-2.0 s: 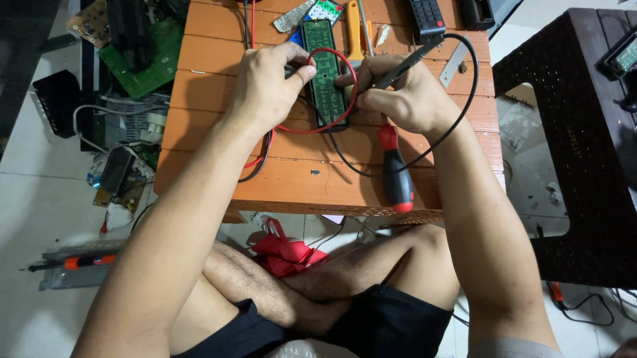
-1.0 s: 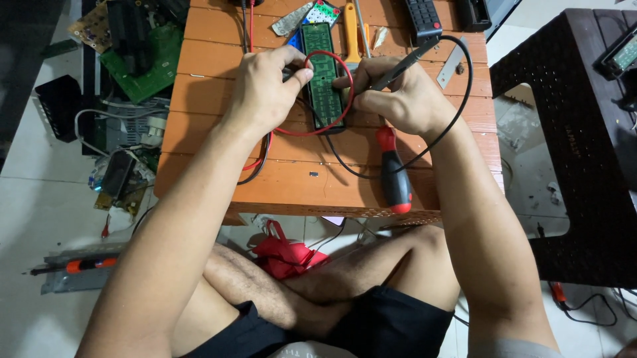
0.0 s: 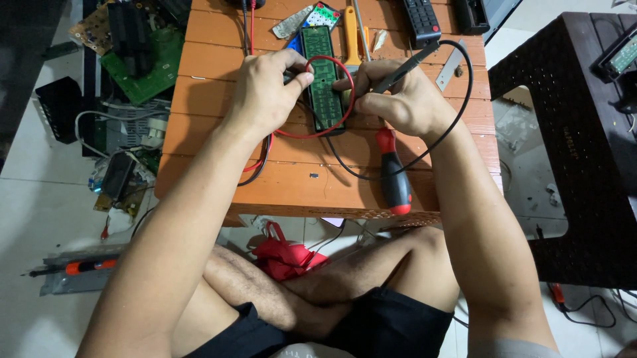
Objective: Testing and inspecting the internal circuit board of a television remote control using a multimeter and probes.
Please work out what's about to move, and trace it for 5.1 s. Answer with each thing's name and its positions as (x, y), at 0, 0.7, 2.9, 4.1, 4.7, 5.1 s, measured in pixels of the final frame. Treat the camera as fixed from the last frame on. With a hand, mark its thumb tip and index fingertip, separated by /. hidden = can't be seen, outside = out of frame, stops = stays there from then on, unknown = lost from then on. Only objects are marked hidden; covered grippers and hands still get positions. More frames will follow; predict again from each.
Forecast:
black multimeter probe: (401, 71) (401, 70) (388, 80) (401, 77) (405, 75) (408, 72)

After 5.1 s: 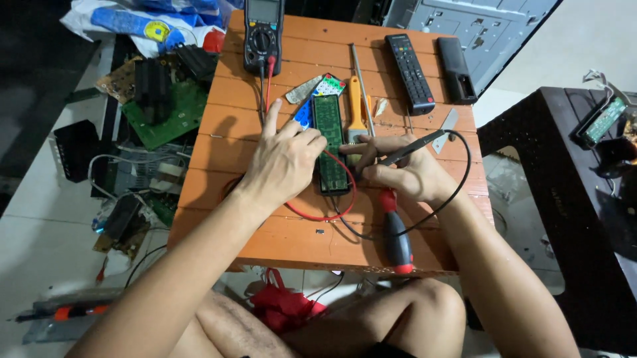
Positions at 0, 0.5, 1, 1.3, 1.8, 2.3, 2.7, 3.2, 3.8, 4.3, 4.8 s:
black multimeter probe: (408, 149) (405, 150) (406, 150) (403, 150) (405, 151) (406, 150) (404, 151) (406, 152) (390, 120) (403, 157) (403, 157)
right hand: (364, 174)/(360, 175) (364, 174)/(359, 174) (362, 176)/(361, 176) (362, 177)/(362, 175) (363, 175)/(362, 178) (365, 176)/(363, 178) (366, 175)/(366, 179) (367, 176)/(367, 178) (395, 133)/(410, 115) (349, 355)/(380, 335) outside

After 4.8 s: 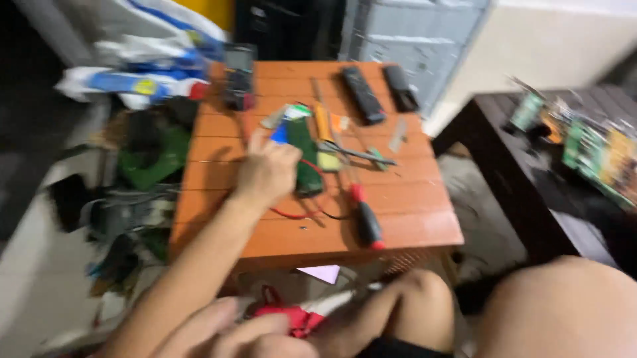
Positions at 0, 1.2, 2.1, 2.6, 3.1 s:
red multimeter probe: hidden hidden (295, 187) (288, 186) (274, 180)
left hand: (292, 161)/(302, 157) (275, 129)/(266, 115) (292, 193)/(282, 194) (292, 194)/(288, 195) (288, 176)/(286, 180)
right hand: (345, 356)/(359, 347) (372, 138)/(375, 133) (376, 135)/(380, 135) (374, 136)/(376, 137) (384, 127)/(384, 125)

